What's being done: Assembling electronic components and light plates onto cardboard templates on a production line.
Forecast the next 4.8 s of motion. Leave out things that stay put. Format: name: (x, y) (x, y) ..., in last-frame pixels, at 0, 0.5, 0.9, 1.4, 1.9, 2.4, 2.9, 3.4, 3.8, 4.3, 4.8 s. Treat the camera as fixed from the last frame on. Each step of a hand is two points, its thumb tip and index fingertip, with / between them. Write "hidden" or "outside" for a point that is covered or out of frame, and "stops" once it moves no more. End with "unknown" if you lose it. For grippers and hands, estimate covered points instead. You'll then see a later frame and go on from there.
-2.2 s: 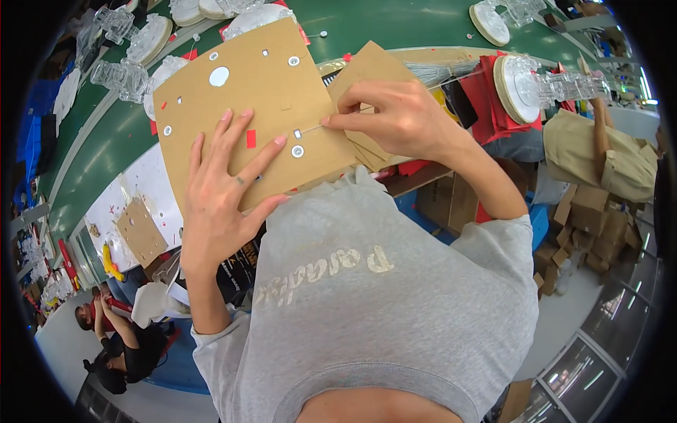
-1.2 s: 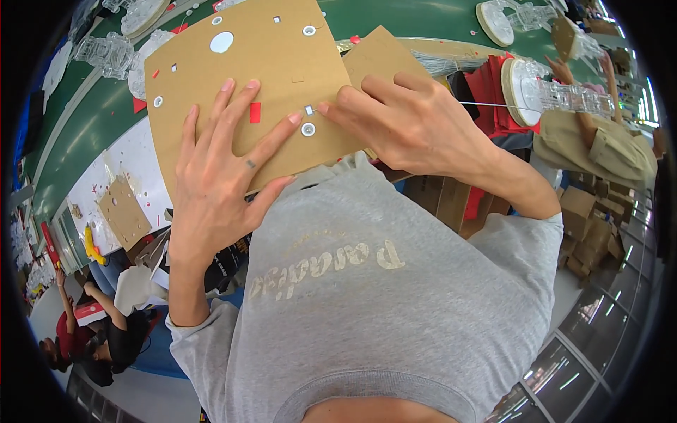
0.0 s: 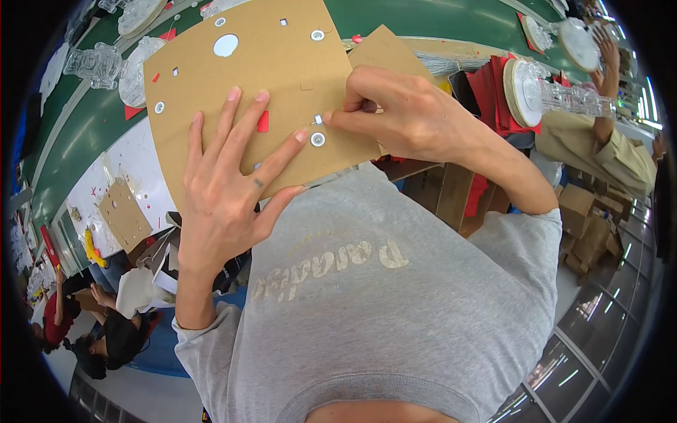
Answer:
brown cardboard template with white clips and red tape: (262, 91) (259, 88) (264, 87) (271, 87) (283, 79) (282, 83) (287, 84) (290, 90) (285, 94) (281, 97) (279, 96)
thin white wire: (440, 82) (325, 114) (330, 112) (311, 124) (326, 114) (391, 94) (376, 95) (393, 100) (387, 105) (384, 109) (397, 106)
left hand: (291, 187)/(302, 135) (287, 183)/(299, 131) (288, 182)/(302, 133) (295, 133)/(288, 123) (252, 142)/(241, 142) (240, 128)/(232, 127) (236, 150)/(203, 108) (245, 150)/(204, 98) (240, 157)/(202, 103) (241, 152)/(200, 103) (240, 151)/(198, 100)
right hand: (370, 129)/(332, 116) (369, 132)/(339, 112) (374, 130)/(348, 108) (345, 147)/(329, 108) (353, 155)/(329, 81) (288, 127)/(271, 117) (300, 138)/(260, 127) (320, 156)/(273, 135) (316, 158)/(266, 136) (309, 165)/(254, 143) (325, 157)/(276, 131)

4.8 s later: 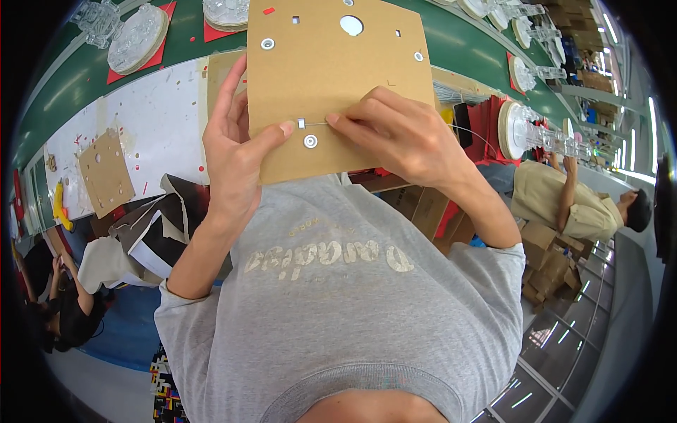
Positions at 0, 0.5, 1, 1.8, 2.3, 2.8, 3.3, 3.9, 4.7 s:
brown cardboard template with white clips and red tape: (343, 84) (339, 77) (338, 81) (341, 77) (342, 76) (344, 78) (343, 79) (329, 91) (361, 111)
thin white wire: (449, 125) (435, 118) (444, 124) (438, 118) (433, 115) (423, 121) (422, 124) (412, 135) (452, 129)
left hand: (292, 123)/(250, 59) (285, 120)/(250, 59) (283, 125)/(248, 60) (279, 134)/(252, 61) (285, 128)/(257, 63) (277, 119)/(278, 111) (258, 110)/(256, 113) (271, 83)/(243, 19) (342, 127)/(393, 105)
right hand: (369, 151)/(336, 115) (360, 151)/(326, 109) (364, 145)/(326, 112) (355, 141)/(325, 106) (350, 144)/(324, 110) (323, 173)/(322, 120) (320, 177)/(299, 123) (310, 204)/(314, 168) (540, 73)/(541, 50)

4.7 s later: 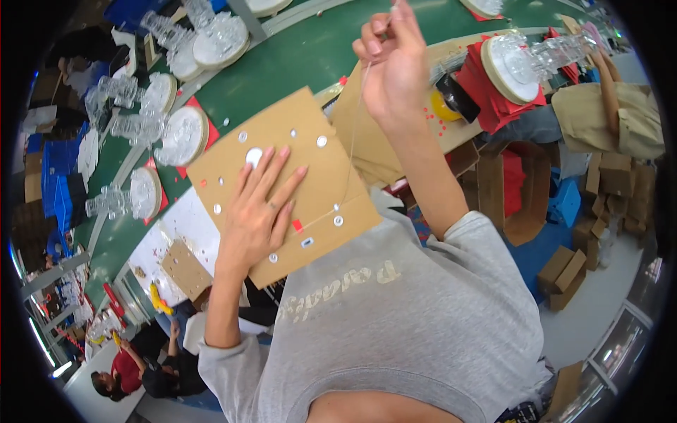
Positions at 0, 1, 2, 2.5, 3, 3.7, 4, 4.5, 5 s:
brown cardboard template with white clips and red tape: (284, 188) (289, 200) (295, 189) (302, 187) (312, 181) (317, 176) (310, 174) (304, 179) (315, 168)
thin white wire: (352, 159) (392, 170) (395, 159) (398, 157) (401, 156) (403, 115) (388, 112) (362, 126) (386, 116)
left hand: (282, 204)/(303, 167) (293, 204)/(305, 162) (302, 196)/(305, 143) (308, 198)/(309, 144) (311, 176)/(304, 133) (310, 137)/(305, 137) (297, 143)/(296, 141) (247, 179)/(245, 181) (236, 165)/(229, 152)
right hand: (405, 14)/outside (328, 136)/(319, 135) (354, 130)/(330, 124) (361, 129)/(341, 124) (350, 136)/(343, 127) (347, 132)/(346, 125) (336, 171)/(329, 150) (329, 167)/(322, 143) (274, 162)/(267, 161)

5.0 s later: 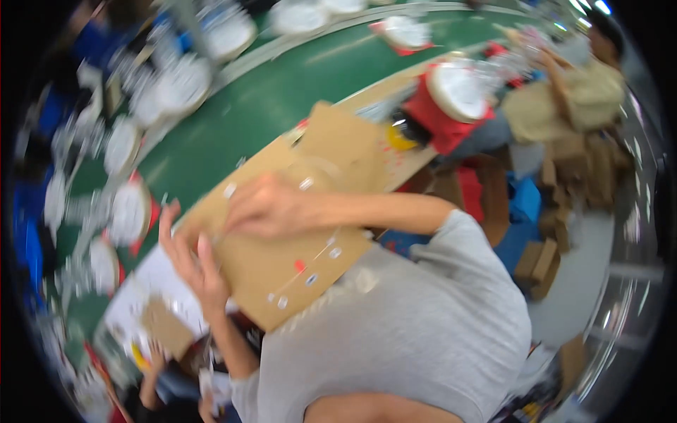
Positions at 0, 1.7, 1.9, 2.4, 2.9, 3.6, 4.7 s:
brown cardboard template with white clips and red tape: (275, 233) (278, 233) (279, 230) (284, 223) (286, 220) (286, 205) (275, 205)
thin white wire: (336, 171) (326, 168) (326, 161) (322, 158) (337, 169) (344, 167) (317, 171)
left hand: (199, 241)/(188, 228) (219, 236)/(208, 214) (220, 232)/(210, 212) (225, 225)/(214, 205) (231, 221)/(195, 195) (219, 214)/(219, 217) (204, 202)/(210, 197)
right hand: (235, 235)/(228, 234) (257, 222)/(234, 219) (267, 214)/(242, 211) (266, 213)/(238, 212) (274, 211)/(245, 208) (274, 232)/(252, 205) (322, 195)/(317, 166)

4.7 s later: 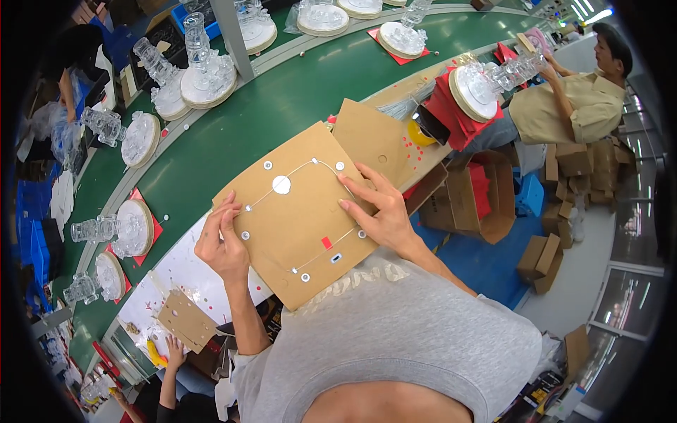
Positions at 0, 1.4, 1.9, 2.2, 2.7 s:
brown cardboard template with white clips and red tape: (300, 213) (297, 205) (289, 205) (294, 209) (300, 204)
thin white wire: (344, 180) (349, 206) (343, 208) (347, 215) (346, 186)
left hand: (226, 209)/(232, 204) (223, 200)/(235, 201) (219, 200)/(226, 201) (218, 202)/(222, 197) (246, 226)/(247, 218)
right hand: (347, 203)/(343, 174) (356, 243)/(355, 215) (348, 236)/(343, 205) (347, 240)/(338, 204) (298, 173)/(267, 139)

